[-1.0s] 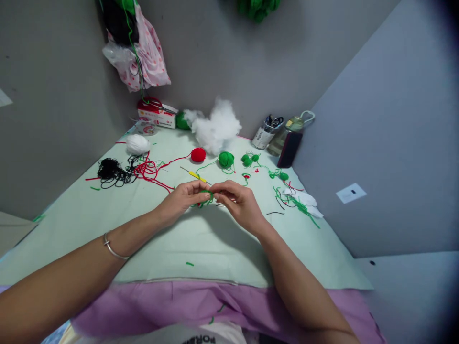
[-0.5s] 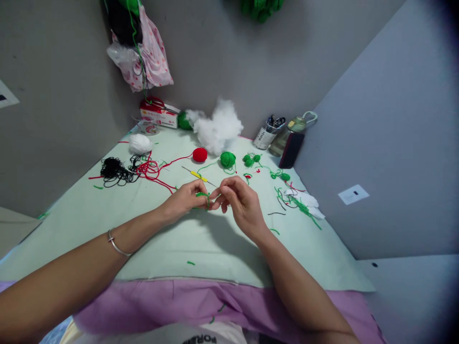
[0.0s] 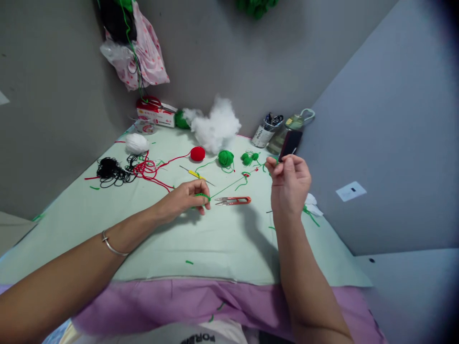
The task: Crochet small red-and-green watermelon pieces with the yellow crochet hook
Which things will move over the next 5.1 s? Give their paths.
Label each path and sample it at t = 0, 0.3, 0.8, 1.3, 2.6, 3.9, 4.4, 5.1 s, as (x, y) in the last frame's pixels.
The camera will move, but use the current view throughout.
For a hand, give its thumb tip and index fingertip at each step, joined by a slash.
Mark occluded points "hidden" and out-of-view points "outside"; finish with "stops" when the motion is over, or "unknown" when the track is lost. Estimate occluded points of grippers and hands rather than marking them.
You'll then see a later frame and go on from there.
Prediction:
metal needle with green yarn: (293, 153) (230, 188) (220, 196) (218, 200) (289, 152) (221, 197) stops
left hand: (211, 201)/(206, 198) (213, 197)/(211, 195) (212, 199)/(213, 195) (213, 202)/(214, 200) (213, 204)/(208, 201) (213, 202)/(214, 200) stops
right hand: (289, 156)/(284, 160) (232, 186)/(230, 188) (225, 193)/(221, 198) (221, 198)/(218, 201) (279, 160)/(277, 164) (227, 194)/(222, 198) (228, 194)/(222, 199) (221, 196)/(217, 197)

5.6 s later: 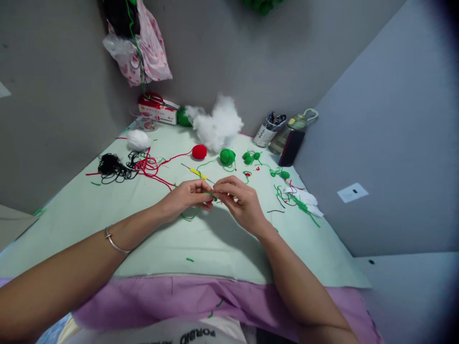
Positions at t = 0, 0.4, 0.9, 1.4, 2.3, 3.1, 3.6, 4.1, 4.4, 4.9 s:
metal needle with green yarn: (256, 174) (296, 151) (223, 195) (223, 196) hidden hidden (221, 194) stops
right hand: (217, 193)/(213, 196) (288, 159)/(285, 165) (230, 191)/(224, 193) (229, 191)/(223, 195) (215, 194)/(210, 198) (259, 168)/(257, 170) (228, 190)/(221, 194) (225, 193)/(218, 196) (229, 190)/(221, 193) (224, 193)/(218, 197)

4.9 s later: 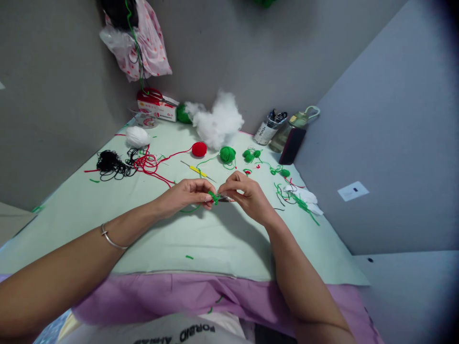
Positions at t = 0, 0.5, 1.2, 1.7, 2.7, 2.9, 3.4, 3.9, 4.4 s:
metal needle with green yarn: (219, 194) (244, 179) (285, 153) (223, 189) (221, 194) (221, 194) (219, 191) (214, 193) hidden
right hand: (224, 191)/(217, 194) (216, 193)/(210, 191) (283, 155)/(276, 165) (230, 187)/(223, 190) (228, 189)/(221, 193) (229, 190)/(221, 194) (223, 190)/(218, 192) (214, 199)/(213, 197) (226, 184)/(225, 182)

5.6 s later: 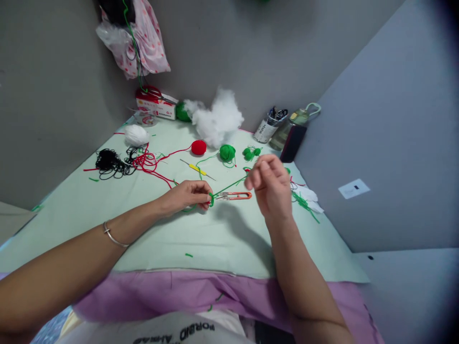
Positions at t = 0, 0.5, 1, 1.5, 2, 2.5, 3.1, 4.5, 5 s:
metal needle with green yarn: hidden (229, 182) (221, 191) (217, 190) (220, 192) (217, 192) hidden (219, 192) (219, 191)
right hand: (264, 160)/(261, 167) (233, 181)/(231, 183) (227, 188)/(221, 192) (222, 190)/(217, 192) (226, 188)/(221, 191) (221, 191)/(216, 193) (215, 193)/(208, 193) (226, 187)/(220, 191) (225, 188)/(219, 192)

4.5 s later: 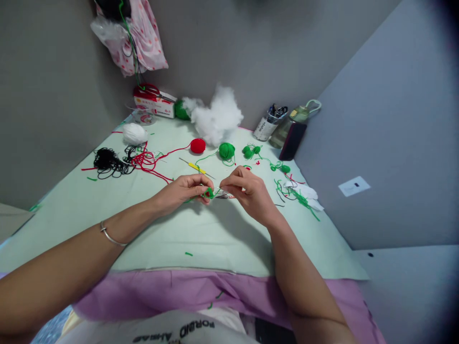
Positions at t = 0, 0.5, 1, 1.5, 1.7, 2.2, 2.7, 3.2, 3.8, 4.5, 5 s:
left hand: (212, 189)/(211, 191) (212, 190)/(212, 192) (211, 189)/(210, 189) (211, 189)/(211, 191) (212, 190)/(211, 191) (212, 190)/(211, 192) (211, 189)/(211, 192) (212, 193)/(209, 195) (210, 185)/(209, 189) (210, 186)/(209, 193) (209, 179)/(208, 186)
right hand: (226, 185)/(219, 190) (225, 186)/(219, 190) (224, 185)/(220, 188) (223, 186)/(219, 188) (223, 186)/(219, 189) (224, 186)/(220, 190) (217, 186)/(213, 188) (216, 187)/(211, 189) (253, 162)/(252, 166) (227, 180)/(220, 187) (223, 182)/(218, 185)

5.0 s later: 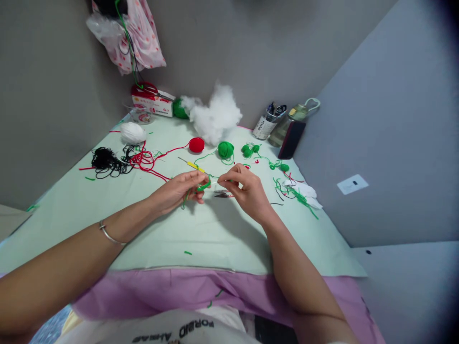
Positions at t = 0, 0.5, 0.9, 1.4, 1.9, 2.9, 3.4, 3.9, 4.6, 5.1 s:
small green-edged crochet watermelon piece: (204, 186) (204, 183) (203, 183) (202, 180) (204, 183) (208, 186) (213, 201) (211, 204) (201, 178) (198, 175)
orange thread snips: (227, 194) (227, 194) (227, 194) (227, 194) (227, 194) (227, 194) (227, 194) (227, 194) (232, 193) (231, 183)
left hand: (208, 178)/(207, 185) (211, 188)/(208, 184) (211, 189)/(207, 184) (208, 184)/(207, 181) (208, 186)/(207, 183) (213, 190)/(210, 191) (218, 207)/(213, 208) (217, 213)/(213, 214) (203, 174)/(203, 175) (204, 178)/(206, 172)
right hand: (222, 181)/(217, 184) (220, 183)/(217, 185) (216, 184)/(214, 186) (221, 186)/(210, 184) (215, 188)/(210, 187) (212, 184)/(210, 183) (223, 178)/(225, 182) (241, 160)/(246, 167) (235, 189)/(231, 183) (238, 184)/(232, 188)

